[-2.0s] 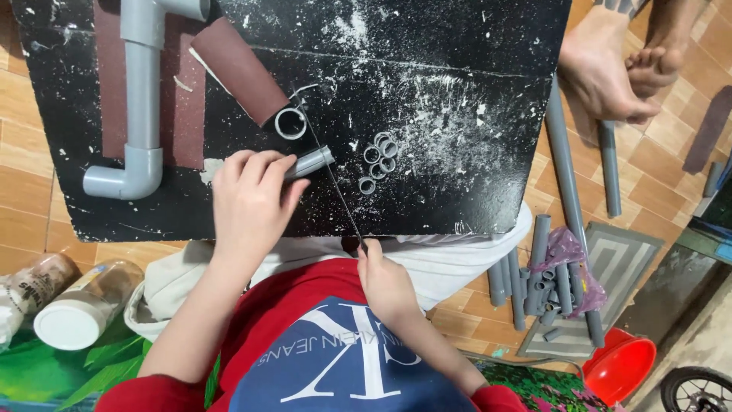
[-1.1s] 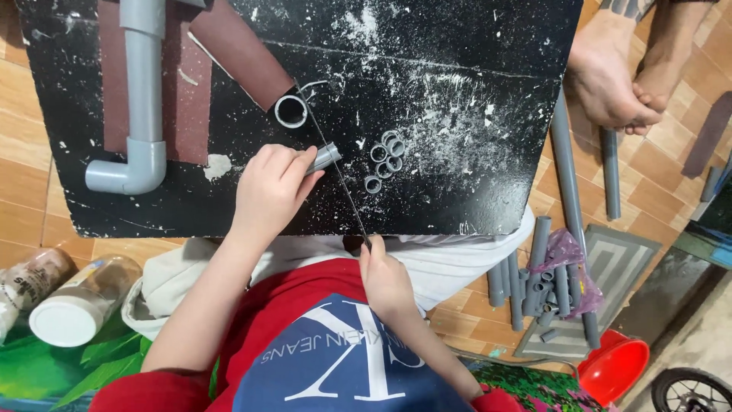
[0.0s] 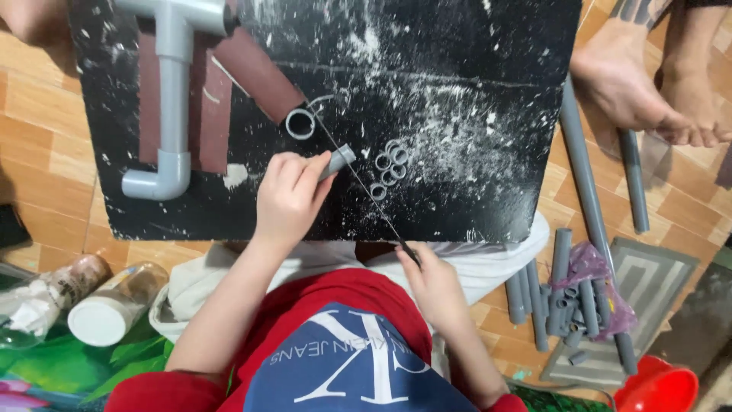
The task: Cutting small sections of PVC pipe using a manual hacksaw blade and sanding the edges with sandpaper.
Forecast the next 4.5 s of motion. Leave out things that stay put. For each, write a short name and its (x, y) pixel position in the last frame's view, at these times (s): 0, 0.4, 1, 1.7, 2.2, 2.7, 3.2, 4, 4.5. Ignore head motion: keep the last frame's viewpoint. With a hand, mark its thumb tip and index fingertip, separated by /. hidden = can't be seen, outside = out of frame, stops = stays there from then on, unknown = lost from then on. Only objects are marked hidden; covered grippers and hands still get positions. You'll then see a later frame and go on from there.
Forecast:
short gray PVC pipe: (331, 166) (362, 137) (440, 79) (462, 58) (459, 64) (454, 69) (457, 65) (453, 60) (450, 60)
hacksaw blade: (359, 181) (384, 134) outside (379, 9) (373, 21) (374, 31) (379, 20) outside outside
left hand: (331, 169)/(329, 155) (369, 145)/(363, 126) (443, 93)/(448, 58) (465, 80)/(461, 59) (471, 81)/(455, 83) (452, 78)/(445, 68) (464, 77)/(448, 70) (451, 77)/(435, 74) (447, 76)/(435, 70)
right hand: (401, 255)/(396, 250) (460, 231)/(454, 218) (500, 95)/(484, 89) (476, 79)/(496, 57) (482, 83)/(491, 38) (482, 82)/(505, 24) (482, 77)/(505, 20) (470, 68)/(490, 34) (473, 66)/(486, 34)

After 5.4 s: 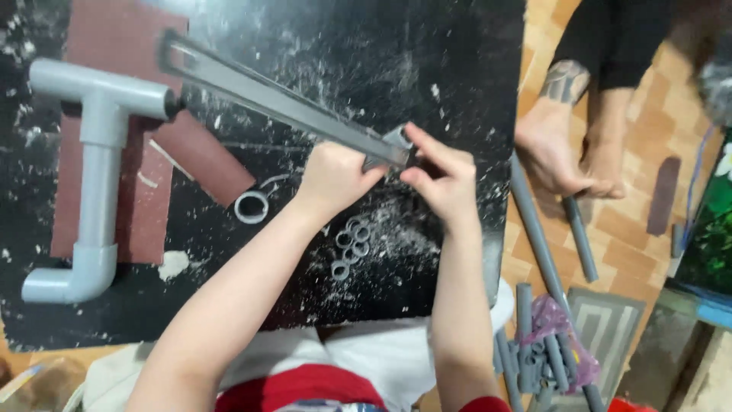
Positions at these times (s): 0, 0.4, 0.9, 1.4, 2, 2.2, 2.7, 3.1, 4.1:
hacksaw blade: (292, 110) (280, 131) (278, 117) (283, 116) (274, 114) (280, 117) (292, 113) (288, 108) (279, 94)
left hand: (386, 163)/(356, 171) (390, 169)/(379, 163) (388, 165)/(378, 161) (404, 173)/(389, 166) (396, 168)/(379, 170) (403, 166)/(381, 167) (401, 164)/(385, 167) (405, 166)/(371, 174) (397, 160)/(360, 170)
right hand: (397, 179)/(410, 131) (397, 184)/(407, 133) (409, 182)/(409, 130) (402, 179)/(414, 129) (398, 184)/(412, 130) (400, 178)/(407, 145) (411, 169)/(409, 147) (406, 166)/(405, 148) (395, 166)/(404, 143)

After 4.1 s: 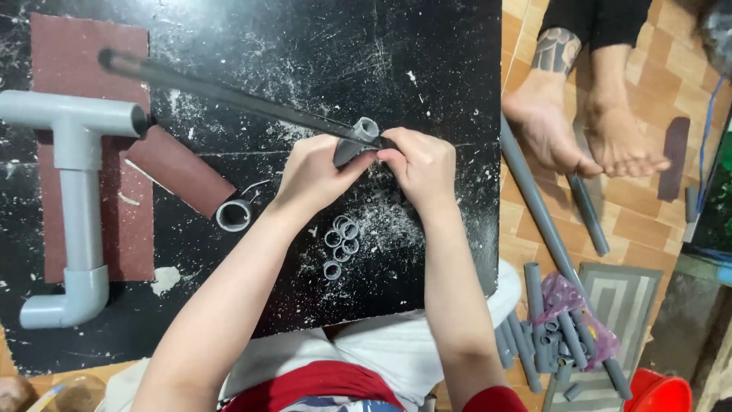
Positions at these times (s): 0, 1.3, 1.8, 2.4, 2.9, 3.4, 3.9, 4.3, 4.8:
short gray PVC pipe: (352, 143) (351, 141) (353, 150) (362, 151) (350, 143) (336, 142) (345, 123) (352, 129) (352, 129)
hacksaw blade: (252, 103) (243, 105) (250, 134) (279, 110) (276, 94) (257, 91) (274, 76) (289, 74) (293, 64)
left hand: (376, 155)/(341, 169) (366, 146)/(342, 168) (368, 154)/(344, 172) (370, 158)/(348, 169) (366, 147)/(353, 153) (351, 143)/(343, 159) (350, 136)/(338, 137) (368, 143)/(351, 143) (371, 138)/(345, 147)
right hand: (372, 162)/(381, 138) (373, 164)/(382, 139) (397, 175)/(385, 145) (422, 136)/(404, 169) (417, 123)/(406, 163) (394, 108)/(400, 139) (405, 106)/(401, 144) stops

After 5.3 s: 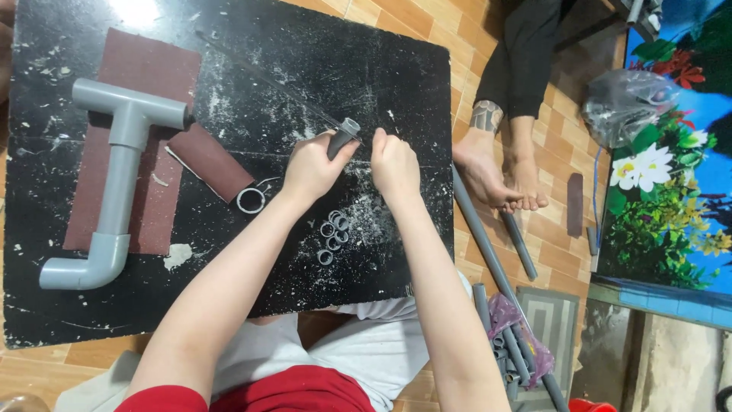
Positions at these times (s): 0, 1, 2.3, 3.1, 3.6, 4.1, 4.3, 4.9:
short gray PVC pipe: (340, 141) (336, 136) (340, 149) (340, 162) (345, 155) (340, 155) (343, 155) (351, 157)
hacksaw blade: (286, 90) (299, 97) (287, 117) (275, 134) (291, 95) (286, 95) (283, 99) (315, 90)
left hand: (358, 143)/(336, 156) (343, 147)/(331, 141) (354, 153)/(339, 159) (353, 162)/(339, 175) (347, 162)/(336, 159) (347, 161)/(337, 160) (351, 161)/(337, 159) (350, 169)/(341, 157)
right hand: (383, 129)/(377, 160) (384, 128)/(380, 157) (377, 130)/(376, 160) (383, 148)/(376, 178) (396, 142)/(383, 176) (361, 159)/(375, 114) (373, 159)/(364, 120) (371, 159)/(371, 126)

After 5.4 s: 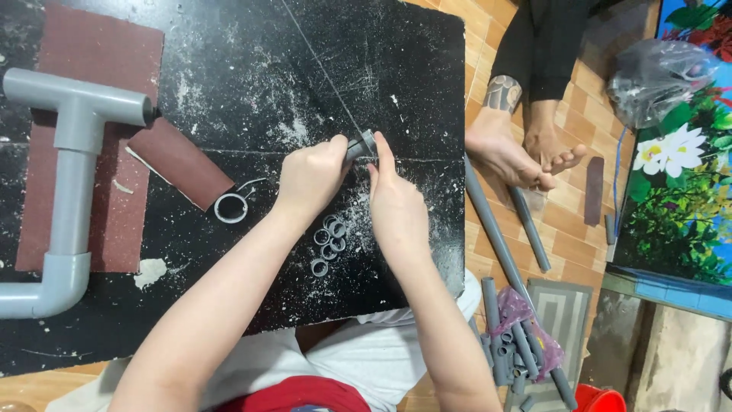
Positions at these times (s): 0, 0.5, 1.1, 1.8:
hacksaw blade: (327, 76) (322, 77) (334, 90) (342, 90)
left hand: (342, 161)/(336, 156) (354, 161)/(339, 159) (361, 163)/(345, 156) (366, 171)/(343, 171)

